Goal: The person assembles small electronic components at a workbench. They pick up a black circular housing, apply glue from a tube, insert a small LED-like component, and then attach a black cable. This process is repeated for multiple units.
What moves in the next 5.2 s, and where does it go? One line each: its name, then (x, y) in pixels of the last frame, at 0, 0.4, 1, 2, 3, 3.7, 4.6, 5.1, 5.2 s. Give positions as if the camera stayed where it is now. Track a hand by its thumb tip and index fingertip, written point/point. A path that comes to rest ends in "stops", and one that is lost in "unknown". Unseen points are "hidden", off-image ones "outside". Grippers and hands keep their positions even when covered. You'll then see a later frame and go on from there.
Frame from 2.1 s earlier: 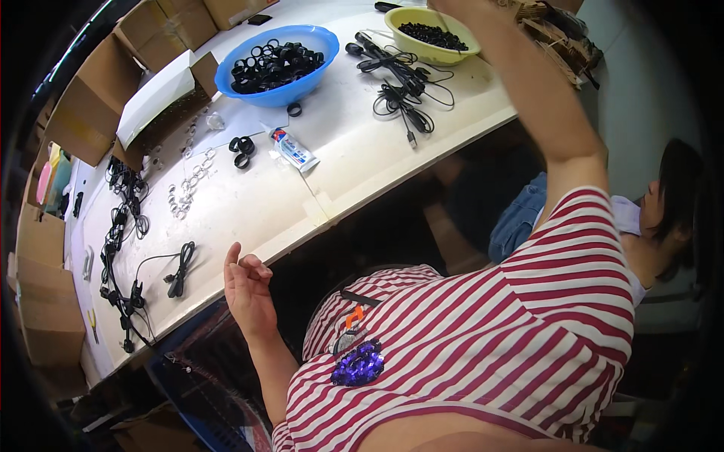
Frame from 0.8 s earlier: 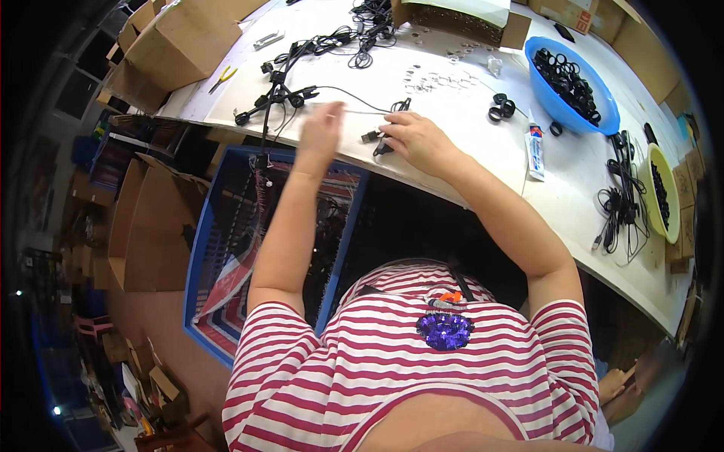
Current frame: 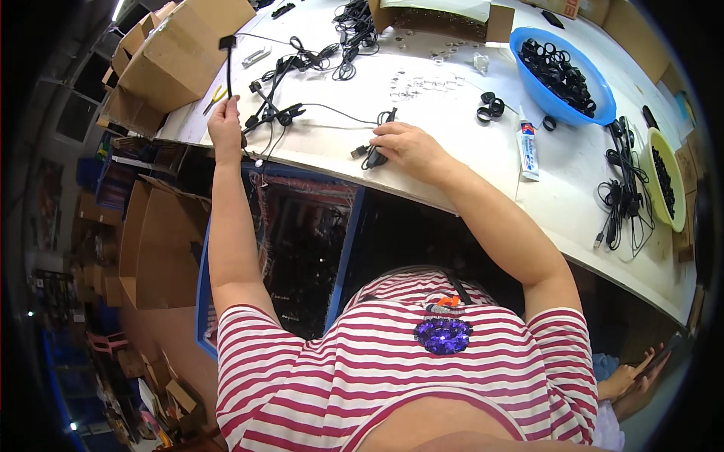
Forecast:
black gooseneck lamp housing with wired LED: (227, 44) (156, 41) (370, 190) (440, 193) (476, 218) (475, 237) (460, 220) (458, 219) (464, 223)
left hand: (234, 100)/(240, 100) (202, 98)/(211, 89) (333, 179)/(343, 170) (439, 203)/(451, 177) (473, 237)/(478, 227) (471, 247)/(480, 231) (449, 216)/(452, 214) (452, 217)/(448, 213) (455, 219)/(451, 215)
right hand: (383, 150)/(376, 143) (382, 146)/(377, 138) (411, 212)/(402, 188) (476, 213)/(478, 188) (484, 219)/(486, 211) (476, 208)/(469, 211) (472, 224)/(471, 229) stops

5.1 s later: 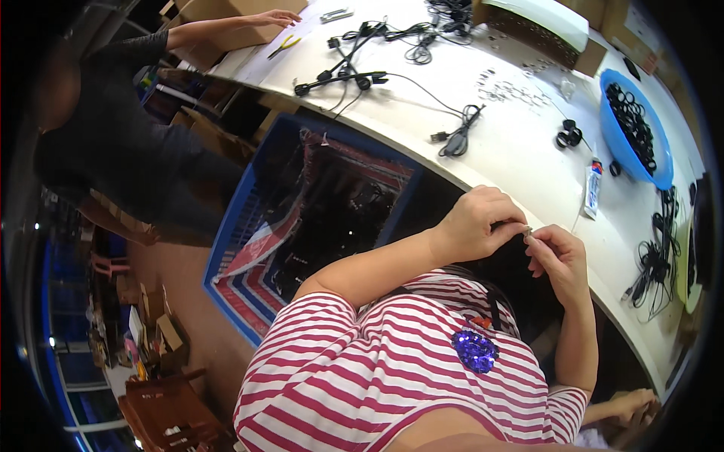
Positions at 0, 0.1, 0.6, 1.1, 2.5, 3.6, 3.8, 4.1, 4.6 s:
black gooseneck lamp housing with wired LED: (526, 233) (529, 238) (528, 239) (528, 245) (528, 232) (532, 272) (514, 268) (506, 235) (487, 209)
left hand: (520, 229)/(519, 224) (522, 232)/(521, 228) (521, 231)/(517, 230) (522, 240)/(519, 240) (524, 228)/(520, 231) (517, 236)/(517, 228) (512, 280)/(521, 246) (506, 239)/(511, 222) (484, 212)/(493, 213)
right hand: (535, 241)/(530, 242) (536, 245)/(532, 247) (541, 246)/(535, 248) (541, 245)/(534, 247) (534, 248)/(538, 239) (528, 236)/(523, 229) (538, 228)/(532, 221) (537, 255)/(540, 247) (509, 276)/(508, 269)

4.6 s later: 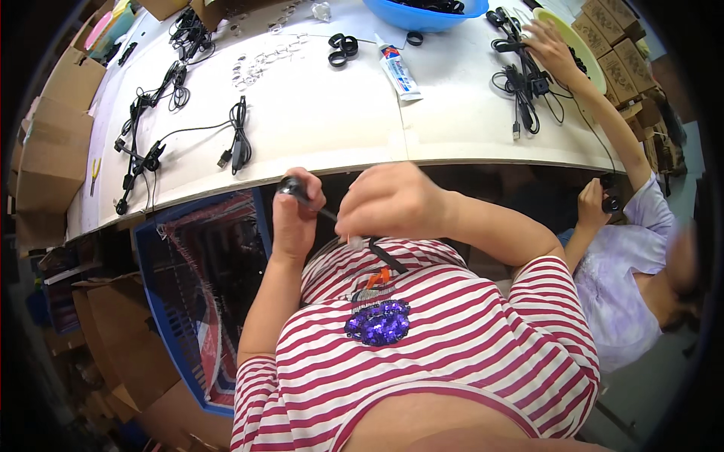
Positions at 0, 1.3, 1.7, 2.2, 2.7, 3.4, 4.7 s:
black gooseneck lamp housing with wired LED: (292, 189) (308, 180) (318, 187) (328, 193) (309, 179) (313, 192) (317, 188)
white and blue glue tube: (398, 71) (352, 141) (364, 152) (365, 155) (358, 187) (361, 205) (444, 176)
left hand: (296, 191)/(313, 180) (341, 174)/(337, 167) (353, 186)/(350, 180) (364, 194)/(356, 193) (343, 174)/(341, 160) (350, 194)/(345, 177) (338, 199)/(332, 179)
right hand: (358, 228)/(348, 225) (352, 151)/(357, 131) (350, 172)/(348, 165) (356, 148)/(352, 151) (350, 164)/(357, 171) (346, 184)/(364, 183) (399, 131)/(414, 171)

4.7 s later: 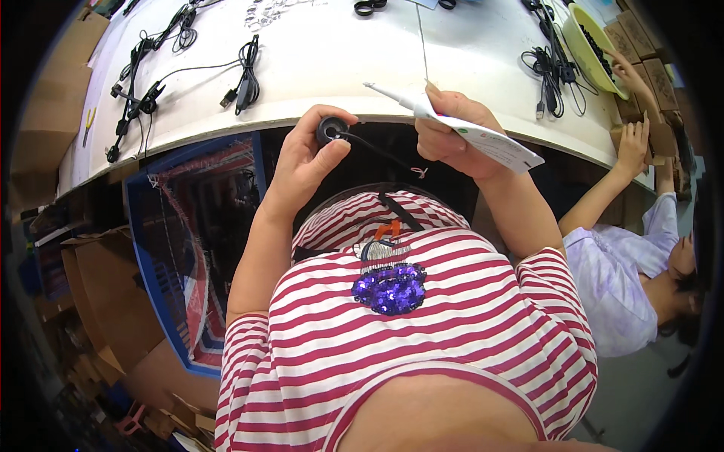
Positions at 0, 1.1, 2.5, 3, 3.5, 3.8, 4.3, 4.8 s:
black gooseneck lamp housing with wired LED: (331, 132) (335, 149) (329, 144) (331, 144) (329, 134) (339, 123) (311, 111) (313, 104)
white and blue glue tube: (475, 136) (382, 168) (427, 159) (408, 179) (418, 157) (444, 69) (425, 37) (425, 37)
left hand: (354, 146)/(348, 125) (367, 155)/(365, 141) (354, 151)/(361, 136) (356, 152)/(362, 133) (356, 146)/(354, 130) (354, 140)/(357, 113) (321, 119)/(335, 94) (331, 116)/(336, 80)
right hand: (430, 82)/(442, 126) (369, 148)/(380, 147) (380, 124)/(405, 162) (362, 155)/(372, 174) (377, 142)/(389, 164) (429, 36)/(423, 54) (401, 91)/(408, 100) (360, 175)/(359, 176)

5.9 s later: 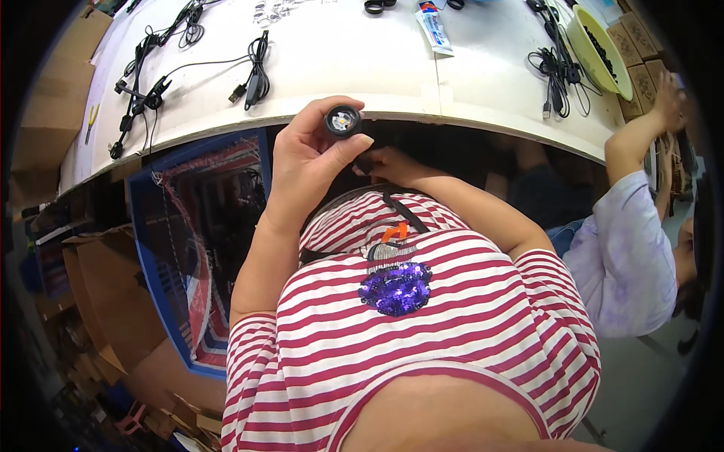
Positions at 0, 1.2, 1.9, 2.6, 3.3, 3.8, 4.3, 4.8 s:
black gooseneck lamp housing with wired LED: (342, 121) (355, 140) (354, 141) (365, 145) (280, 118) (263, 130) (313, 106) (339, 105)
small clear lens: hidden hidden hidden hidden hidden (321, 5) (352, 56) (341, 95)
left hand: (370, 139)/(354, 95) (361, 145)/(375, 128) (352, 137)/(371, 128) (366, 149)/(382, 137) (277, 139)/(300, 96) (272, 144)/(279, 102) (307, 120)/(331, 92) (340, 120)/(353, 110)
right hand: (365, 173)/(358, 171) (374, 170)/(372, 170) (377, 167)/(377, 163) (377, 169)/(377, 166) (353, 60)/(352, 52) (326, 10)/(328, 9) (358, 63)/(359, 46) (361, 101)/(341, 85)

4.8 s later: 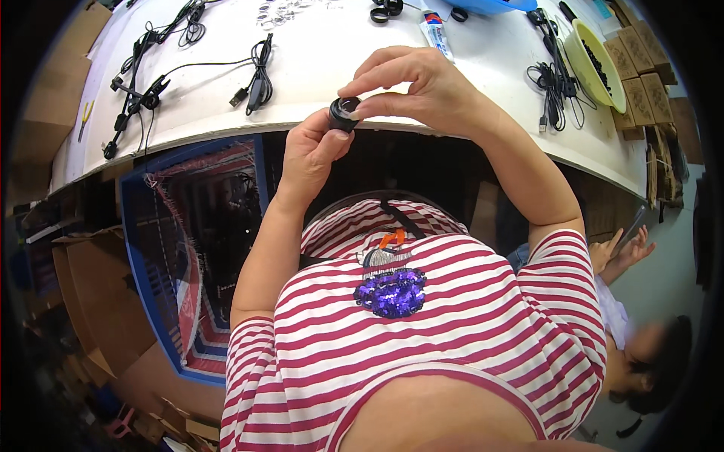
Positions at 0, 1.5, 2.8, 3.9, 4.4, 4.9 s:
black gooseneck lamp housing with wired LED: (344, 114) (302, 123) (345, 128) (348, 132) (344, 121) (342, 106)
small clear lens: (348, 105) (302, 118) hidden hidden hidden hidden
black ring cap: hidden (346, 57) (373, 125) (372, 129) (379, 123) hidden
left hand: (345, 130)/(356, 119) (311, 133)/(323, 121) (353, 137)/(349, 147) (359, 148)/(351, 147) (353, 138)/(340, 143) (349, 127)/(350, 128)
right hand: (368, 112)/(349, 94) (346, 71)/(345, 50) (370, 156)/(352, 128) (371, 168)/(382, 131) (371, 155)/(390, 127) (360, 137)/(389, 123)

